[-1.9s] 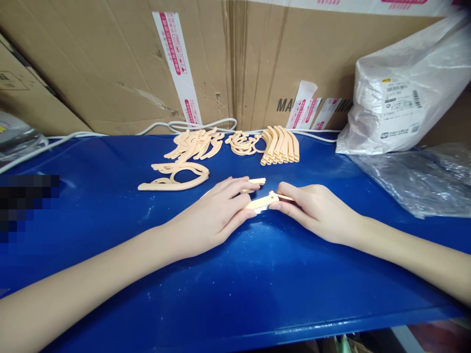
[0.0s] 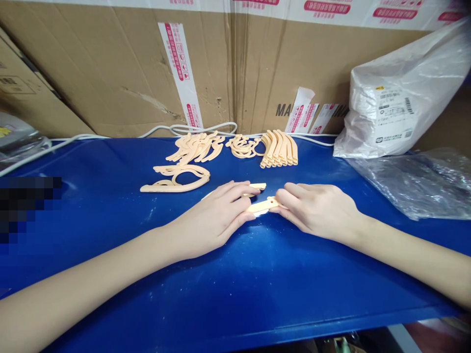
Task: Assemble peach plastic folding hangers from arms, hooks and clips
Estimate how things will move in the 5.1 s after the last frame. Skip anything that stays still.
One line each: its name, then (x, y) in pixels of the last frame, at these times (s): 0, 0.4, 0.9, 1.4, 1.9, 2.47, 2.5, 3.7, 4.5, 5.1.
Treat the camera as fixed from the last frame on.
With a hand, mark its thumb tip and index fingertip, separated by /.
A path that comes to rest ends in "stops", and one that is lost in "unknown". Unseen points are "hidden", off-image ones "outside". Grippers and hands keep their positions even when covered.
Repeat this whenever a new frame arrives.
peach folding hanger: (256, 202) (256, 203) (256, 203) (257, 202) (258, 204) (258, 205) (258, 205) (257, 207) (242, 220) (244, 224)
left hand: (253, 215)/(251, 221) (253, 215)/(251, 221) (253, 215)/(251, 221) (253, 214)/(257, 217) (253, 216)/(255, 219) (254, 218)/(257, 218) (254, 218)/(257, 219) (253, 219)/(255, 221) (235, 201)/(245, 199) (243, 194)/(236, 186)
right hand: (274, 208)/(286, 206) (274, 208)/(285, 206) (274, 208)/(286, 207) (275, 208)/(288, 205) (276, 209)/(290, 207) (277, 211)/(292, 208) (276, 211)/(292, 208) (275, 215)/(290, 212) (276, 240)/(274, 240) (285, 255)/(288, 256)

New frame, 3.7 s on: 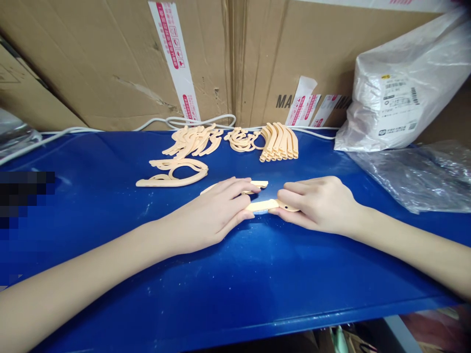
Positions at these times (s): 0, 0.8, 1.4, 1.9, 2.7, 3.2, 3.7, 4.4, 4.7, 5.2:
peach folding hanger: (256, 201) (241, 214) (243, 219) (248, 211) (252, 204) (250, 202) (251, 204) (255, 201) (262, 207) (261, 199)
left hand: (253, 213)/(254, 215) (233, 194)/(244, 193) (241, 188)/(235, 179) (241, 190)/(236, 175) (249, 200)/(247, 187) (250, 200)/(246, 188) (236, 191)/(250, 190) (235, 192)/(252, 181) (249, 220)/(259, 184) (257, 222)/(262, 175)
right hand: (274, 208)/(290, 205) (276, 234)/(273, 234) (285, 249)/(288, 251) (285, 238)/(272, 233) (284, 210)/(256, 206) (278, 206)/(272, 205) (274, 202)/(267, 202) (271, 229)/(264, 197) (275, 240)/(261, 196) (279, 188)/(278, 187)

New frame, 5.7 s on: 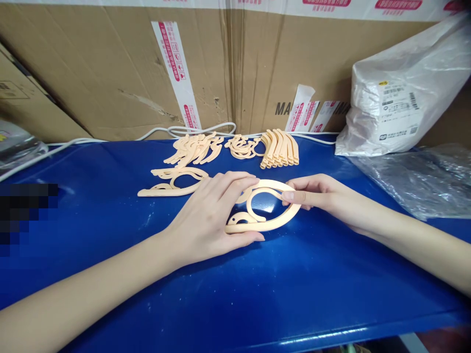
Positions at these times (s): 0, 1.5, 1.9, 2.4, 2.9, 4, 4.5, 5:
peach folding hanger: (262, 206) (191, 157) (177, 177) stops
left hand: (263, 235)/(259, 184) (200, 183)/(189, 124) (172, 189)/(174, 156) (176, 187)/(181, 159) (178, 187)/(181, 157) (151, 192)/(157, 153) stops
right hand: (281, 199)/(285, 209) (279, 194)/(278, 201) stops

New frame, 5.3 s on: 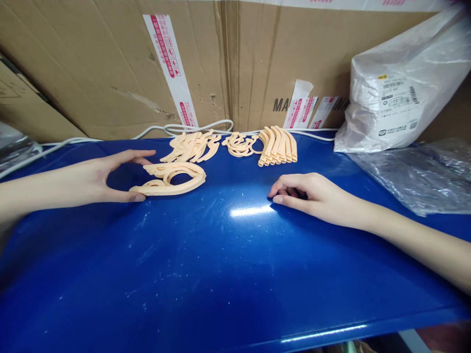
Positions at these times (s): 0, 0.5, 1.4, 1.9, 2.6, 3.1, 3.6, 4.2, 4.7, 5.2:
pair of peach hanger arms: (291, 145) (291, 145) (291, 145) (291, 145) (291, 145) (291, 145) (291, 145) (293, 143) (295, 131) (271, 159)
left hand: (147, 189)/(153, 152) (144, 189)/(150, 151) (147, 189)/(150, 151) (146, 191)/(146, 149) (181, 187)/(166, 125) (260, 218)/(262, 196) (255, 211)/(259, 194) (254, 212)/(260, 194) (252, 213)/(259, 196) (253, 210)/(247, 160)
right hand: (274, 200)/(272, 201) (274, 201)/(272, 201) (274, 201)/(272, 201) (274, 200)/(272, 202) (276, 200)/(273, 201) (305, 127)/(308, 124) (284, 142)/(298, 124) (285, 143)/(295, 126) (293, 134)/(302, 126) (280, 162)/(275, 157)

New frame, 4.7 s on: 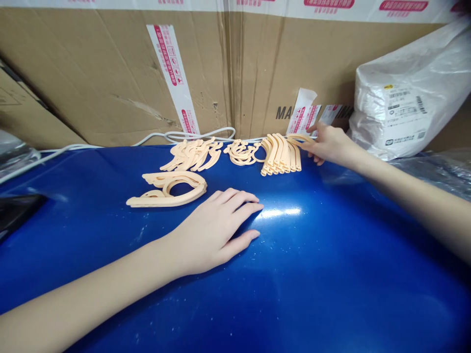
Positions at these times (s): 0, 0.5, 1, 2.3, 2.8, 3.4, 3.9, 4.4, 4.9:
pair of peach hanger arms: (300, 141) (278, 173) (269, 221) (268, 247) (268, 245) (273, 247) stops
peach hanger hook: hidden hidden hidden hidden hidden hidden hidden (236, 126) (235, 210)
left hand: (257, 233)/(264, 213) (259, 231)/(253, 176) (250, 230)/(246, 223) (260, 280)/(251, 244) (236, 207)/(241, 197) (237, 208)/(238, 197) (236, 209)/(238, 198) (232, 204)/(235, 196) (192, 160)/(191, 156)
right hand: (298, 144)/(307, 135) (288, 178)/(281, 171) (278, 235)/(268, 219) (275, 264)/(267, 242) (274, 266)/(263, 238) (246, 155)/(247, 146) (236, 152)/(239, 153) (241, 136)/(243, 140) (248, 222)/(246, 220)

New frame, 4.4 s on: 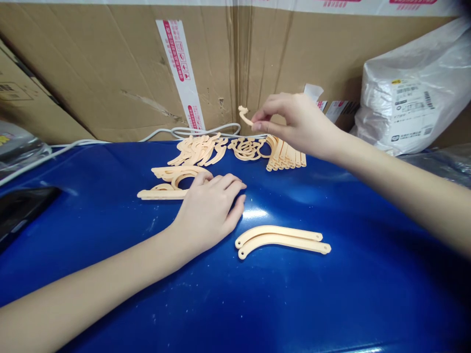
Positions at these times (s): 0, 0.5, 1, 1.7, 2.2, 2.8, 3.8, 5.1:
peach hanger hook: (247, 119) (246, 200) (246, 201) (245, 202) (257, 212) stops
pair of peach hanger clips: hidden hidden (185, 151) (187, 152) (186, 147) (185, 147) (276, 188) (273, 191)
left hand: (243, 194)/(245, 187) (204, 152)/(202, 148) (196, 150)/(183, 153) (192, 157)/(184, 159) (184, 145)/(176, 148) (180, 147)/(173, 147) (262, 190)/(246, 198) (254, 186)/(244, 194)
right hand: (252, 128)/(253, 133) (259, 211)/(256, 210) (260, 217)/(251, 212) (260, 217)/(250, 213) (260, 213)/(255, 214) (261, 211)/(255, 212) (296, 192)/(290, 170) (297, 196)/(301, 191)

